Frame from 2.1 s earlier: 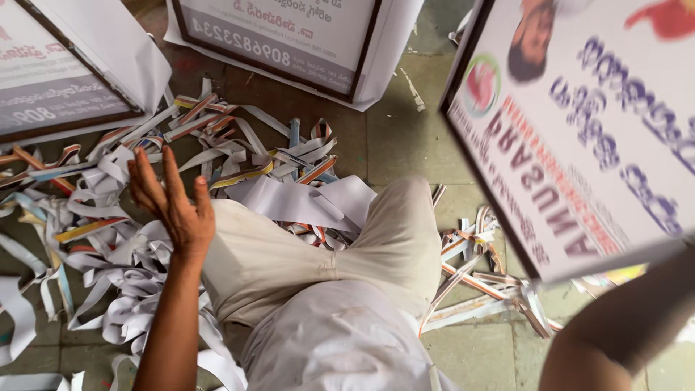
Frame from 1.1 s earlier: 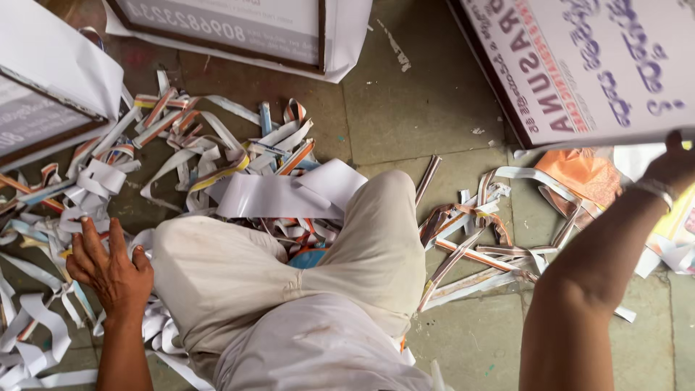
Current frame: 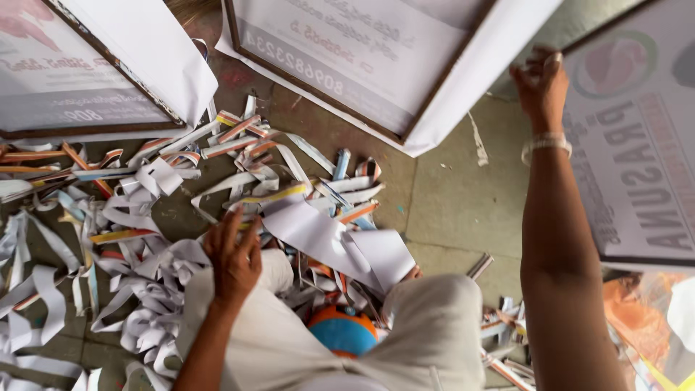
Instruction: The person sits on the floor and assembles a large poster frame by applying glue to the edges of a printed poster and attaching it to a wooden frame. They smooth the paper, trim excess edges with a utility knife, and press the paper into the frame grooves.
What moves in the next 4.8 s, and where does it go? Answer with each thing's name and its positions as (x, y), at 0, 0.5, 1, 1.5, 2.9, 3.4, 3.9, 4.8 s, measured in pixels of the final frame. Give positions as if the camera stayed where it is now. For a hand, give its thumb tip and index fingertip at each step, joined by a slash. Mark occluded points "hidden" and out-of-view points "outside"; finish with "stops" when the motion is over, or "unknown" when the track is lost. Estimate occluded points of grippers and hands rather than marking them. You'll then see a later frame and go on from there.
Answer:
wooden frame with baby poster: (364, 60) (385, 37) (415, 11) (479, 68) (339, 203) (346, 213) (334, 210) (305, 203)
left hand: (257, 243)/(257, 221) (268, 235)/(262, 215) (270, 232)/(263, 214) (183, 222)/(136, 205) outside outside unknown
right hand: (512, 62)/(539, 39) outside outside outside (523, 359)/(559, 367) outside outside outside

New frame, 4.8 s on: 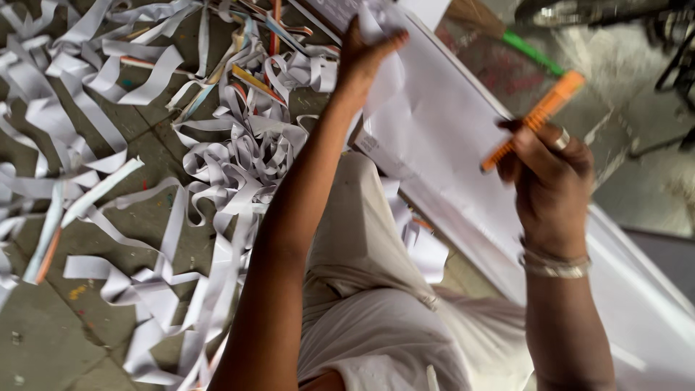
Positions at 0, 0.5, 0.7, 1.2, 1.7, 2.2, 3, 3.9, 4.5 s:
wooden frame with baby poster: (478, 185) (467, 172) (465, 165) (468, 159) (468, 165) (462, 159) (441, 156) (430, 165) (428, 163)
orange utility knife: (534, 119) (462, 72) (464, 82) (466, 55) (465, 71) outside outside (439, 29) (438, 32)
left hand: (401, 35)/(389, 19) (393, 58)/(395, 31) (398, 54)/(393, 25) (405, 54)/(398, 50) (407, 55)/(389, 49) (401, 55)/(394, 48) (398, 58)/(400, 52) (356, 14)/(350, 26) (346, 17)/(353, 31)
right hand: (524, 142)/(514, 136) (473, 87)/(463, 73) (467, 81)/(462, 64) (479, 47)/(463, 42) (474, 60)/(466, 63) (478, 8)/(487, 17) outside (445, 20)/(444, 19) (444, 20)/(443, 23)

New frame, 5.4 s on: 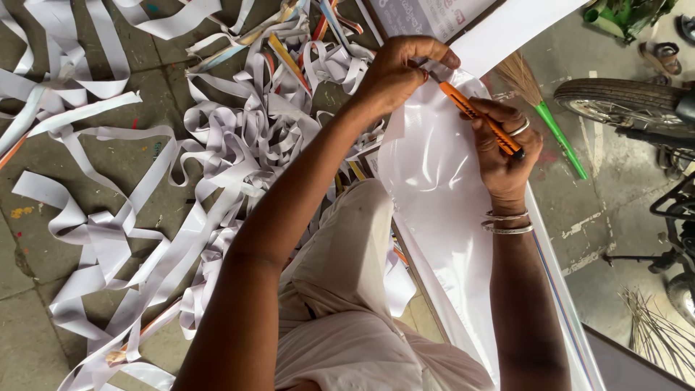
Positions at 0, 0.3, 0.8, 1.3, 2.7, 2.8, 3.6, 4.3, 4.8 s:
wooden frame with baby poster: (451, 228) (454, 229) (461, 235) (461, 236) (498, 273) (513, 280) (521, 301) (489, 246) (485, 242)
orange utility knife: (478, 115) (488, 114) (481, 111) (472, 109) outside outside outside outside (552, 296)
white poster offcut strip: hidden hidden hidden hidden (424, 219) (431, 213) (465, 266) (464, 236) (435, 246)
left hand: (423, 76)/(456, 63) (420, 76)/(448, 67) (426, 77)/(460, 71) (433, 72)/(463, 70) (403, 72)/(434, 57) (416, 75)/(451, 55) (512, 223)/(537, 221) (495, 226)/(505, 189) (482, 212)/(530, 186)
right hand: (478, 116)/(480, 103) (477, 113)/(487, 103) (474, 114)/(479, 101) (464, 108)/(466, 93) outside/(573, 387) outside outside outside (540, 298)/(552, 289)

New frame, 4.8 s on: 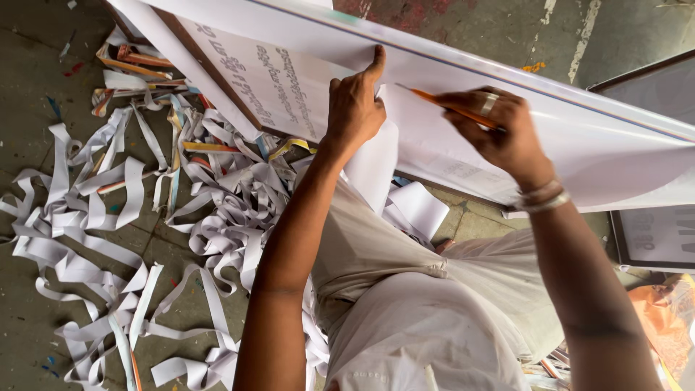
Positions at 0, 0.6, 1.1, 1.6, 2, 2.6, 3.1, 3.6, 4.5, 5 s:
wooden frame with baby poster: (402, 119) (418, 111) (467, 100) (501, 132) (510, 143) (495, 157) (493, 160) (498, 148) (498, 182) (519, 170)
orange utility knife: (454, 109) (452, 108) outside outside outside outside outside outside outside outside
white poster offcut strip: (372, 163) (370, 159) (410, 179) (522, 186) (522, 186) (579, 232) (565, 234) (554, 223) (580, 238) (591, 237)
left hand: (375, 103)/(377, 46) (373, 108)/(378, 44) (365, 164)/(376, 148) (447, 125)/(501, 58) (470, 127)/(525, 95) (585, 200)/(602, 191) (600, 226)/(601, 197) (618, 254)/(600, 212) (619, 243)/(610, 242) (630, 233)/(616, 241)
right hand: (450, 120)/(447, 105) (446, 120)/(443, 109) (672, 197)/(670, 177) outside outside outside outside outside outside outside

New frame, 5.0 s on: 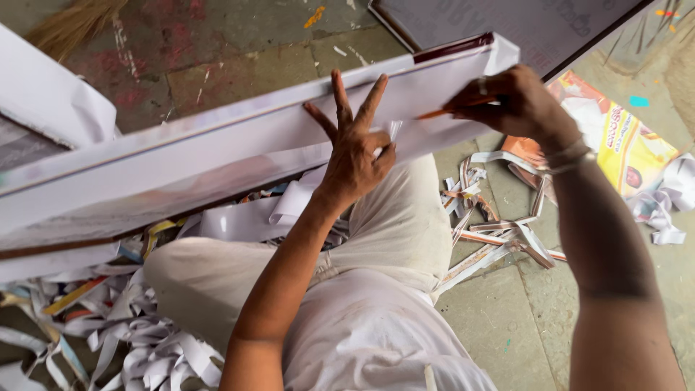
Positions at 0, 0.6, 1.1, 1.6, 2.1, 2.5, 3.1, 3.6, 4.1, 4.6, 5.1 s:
wooden frame with baby poster: (271, 157) (245, 139) (257, 147) (208, 160) (208, 186) (213, 174) (190, 180) (186, 168) (240, 153) (209, 140) (153, 160)
orange utility knife: (451, 110) (553, 215) (448, 300) (445, 273) (406, 266) (440, 308) (427, 303) (413, 296) stops
small white glue bottle: (430, 379) (430, 379) (430, 379) (430, 379) (430, 379) (430, 379) (430, 379) (430, 379) (430, 379) (430, 379) (296, 353)
white poster offcut strip: (418, 139) (310, 193) stops
left hand: (387, 146)/(383, 159) (312, 119)/(268, 42) (235, 150)/(217, 75) (88, 200)/(70, 150) (72, 205)/(62, 162) (74, 202)/(85, 200) (48, 211)/(74, 201) (76, 146)/(40, 166) (48, 163)/(27, 172) (30, 143)/(18, 158) (57, 119)/(42, 138)
right hand: (462, 114)/(457, 104) (553, 210)/(546, 207) (447, 296)/(450, 300) (440, 278)/(442, 277) (416, 278)/(415, 259) (445, 315)/(444, 306) (434, 287)/(436, 287) (352, 251)/(358, 207) unknown

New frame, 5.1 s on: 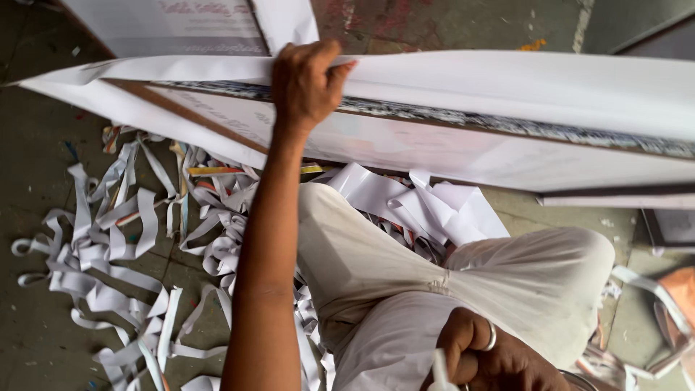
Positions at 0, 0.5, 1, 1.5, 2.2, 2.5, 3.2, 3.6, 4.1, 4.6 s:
wooden frame with baby poster: (391, 125) (366, 134) (376, 134) (414, 129) (438, 138) (419, 142) (409, 124) (412, 114) (416, 121) (420, 133)
small white glue bottle: (441, 374) (447, 116) (426, 94) (612, 127) outside outside (539, 57) (545, 56) (529, 67) (531, 75)
left hand: (357, 58)/(332, 66) (367, 57)/(344, 61) (369, 59)/(349, 54) (360, 69)/(346, 58) (407, 131)/(387, 71) (389, 113)/(383, 89) (387, 91)/(379, 103) (395, 92)/(379, 57) (441, 72)/(434, 52) (478, 83)/(454, 102)
right hand: (492, 326)/(453, 281) (423, 124)/(432, 106) (404, 102)/(410, 91) (596, 131)/(600, 124) outside outside (532, 68)/(554, 58) (543, 67)/(575, 44) (530, 78)/(550, 61) (526, 85)/(551, 69)

